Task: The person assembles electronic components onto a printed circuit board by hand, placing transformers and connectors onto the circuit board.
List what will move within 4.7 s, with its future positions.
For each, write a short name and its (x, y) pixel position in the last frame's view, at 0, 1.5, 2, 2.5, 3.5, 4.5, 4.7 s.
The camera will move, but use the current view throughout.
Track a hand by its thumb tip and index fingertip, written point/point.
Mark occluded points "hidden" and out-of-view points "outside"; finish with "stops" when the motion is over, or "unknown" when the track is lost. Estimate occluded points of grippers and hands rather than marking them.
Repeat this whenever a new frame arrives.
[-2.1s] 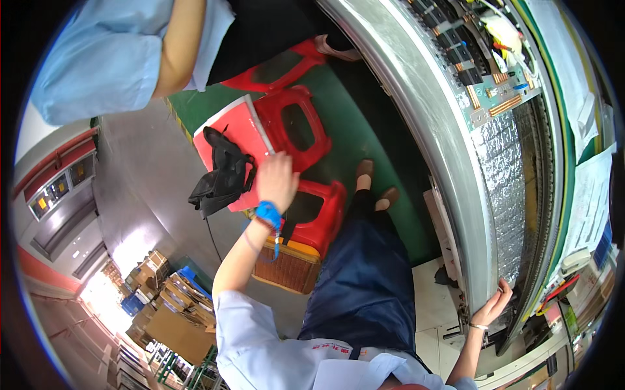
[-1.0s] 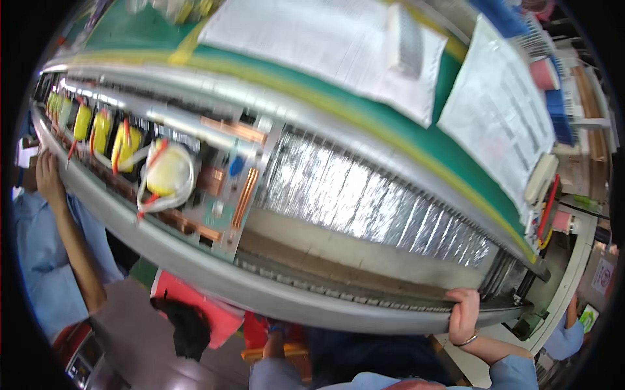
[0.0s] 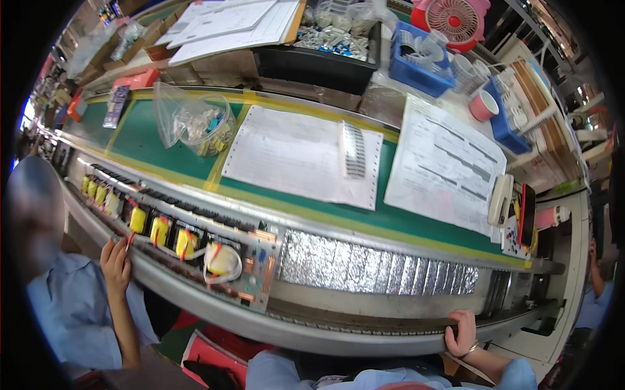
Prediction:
white strip of labels: (353, 150) (353, 150) (353, 150) (353, 150) (321, 126) (358, 182) (358, 182)
right hand: (449, 329)/(450, 317) (461, 298)/(457, 295) (467, 308)/(463, 305) (482, 327)/(478, 324) (521, 296)/(520, 288) unknown

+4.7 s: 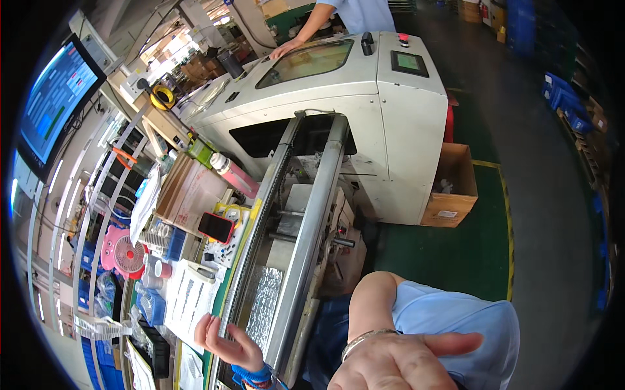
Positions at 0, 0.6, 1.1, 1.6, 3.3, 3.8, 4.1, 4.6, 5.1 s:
left hand: (227, 328)/(214, 320) (337, 336)/(338, 332) (333, 328)/(331, 326) (333, 337)/(332, 334) (300, 377)/(297, 382) outside outside outside outside
right hand: (470, 335)/outside (332, 321)/(318, 325) (328, 332)/(328, 334) (331, 330)/(328, 332) (289, 370)/(284, 373) outside outside outside outside

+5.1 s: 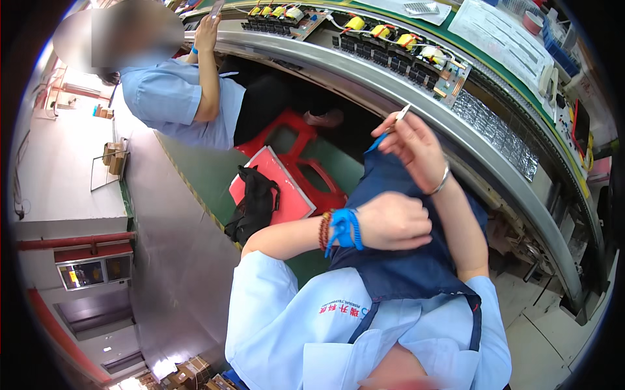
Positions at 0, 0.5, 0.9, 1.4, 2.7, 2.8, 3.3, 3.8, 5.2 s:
left hand: (422, 211)/(416, 210) (401, 258)/(407, 253) (454, 182)/(462, 182) (457, 176)/(462, 176) (474, 271)/(494, 284) (471, 273)/(491, 287) (500, 254)/(520, 249) (476, 197)/(489, 190) (578, 206)/(595, 239)
right hand: (395, 138)/(383, 142) (523, 180)/(505, 173) (491, 226)/(483, 227) (490, 218)/(484, 218) (466, 225)/(469, 210) (462, 221)/(460, 203) (515, 223)/(516, 215) (547, 144)/(551, 135) (530, 177)/(530, 173)

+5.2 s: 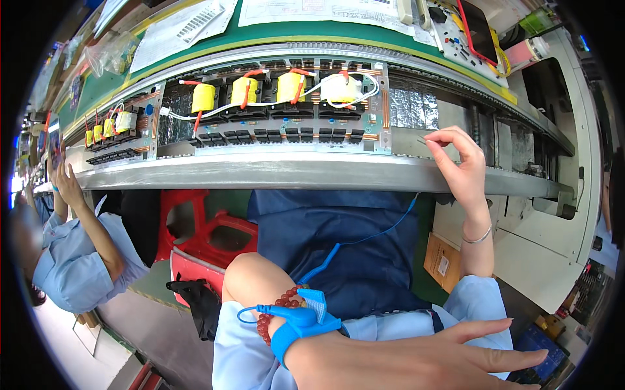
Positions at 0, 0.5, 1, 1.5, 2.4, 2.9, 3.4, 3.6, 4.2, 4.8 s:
right hand: (431, 146)/(429, 139) (427, 135)/(425, 130) (532, 205)/(521, 206) (473, 183)/(467, 182) (526, 242)/(522, 240) (397, 1)/outside outside outside (425, 3)/outside (412, 86)/(420, 37)

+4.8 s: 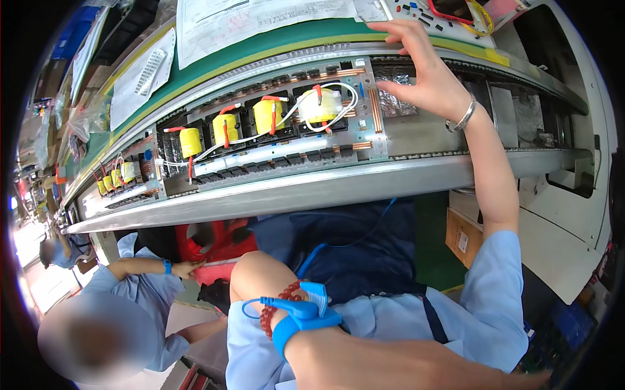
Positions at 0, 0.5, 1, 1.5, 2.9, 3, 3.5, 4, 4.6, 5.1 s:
left hand: outside/(488, 330) (409, 248)/(437, 226) (392, 222)/(408, 204) (395, 221)/(410, 203) (392, 216)/(408, 199) (395, 213)/(409, 198) (382, 222)/(403, 212) (349, 234)/(360, 228) (332, 234)/(339, 229) (324, 238)/(329, 233)
right hand: (385, 80)/(379, 26) (375, 90)/(364, 49) (375, 98)/(357, 64) (378, 100)/(358, 63) (373, 95)/(367, 69) (374, 92)/(368, 65) (378, 67)/(375, 47) (398, 37)/(399, 31) (412, 134)/(406, 118) (381, 172)/(381, 148)

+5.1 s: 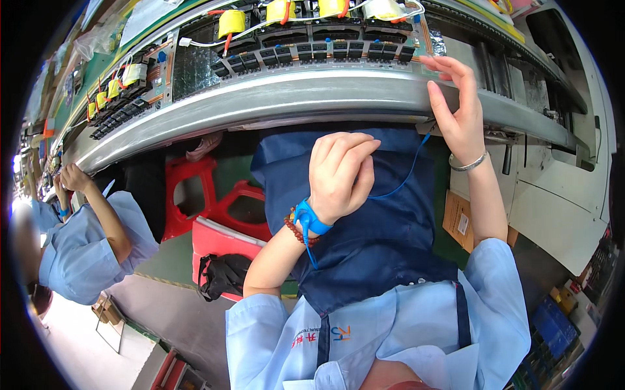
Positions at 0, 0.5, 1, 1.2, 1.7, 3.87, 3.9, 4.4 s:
left hand: (364, 156)/(375, 144) (341, 97)/(343, 61) (365, 89)/(368, 55) (378, 94)/(384, 63) (279, 121)/(278, 94) (191, 99)/(174, 86) (191, 97)/(173, 85) (192, 92)/(169, 83)
right hand: (432, 85)/(436, 59) (425, 82)/(428, 52) (408, 80)/(401, 44) (411, 80)/(403, 46) (442, 89)/(437, 66) (414, 90)/(420, 72) (413, 89)/(418, 71) (402, 91)/(402, 77)

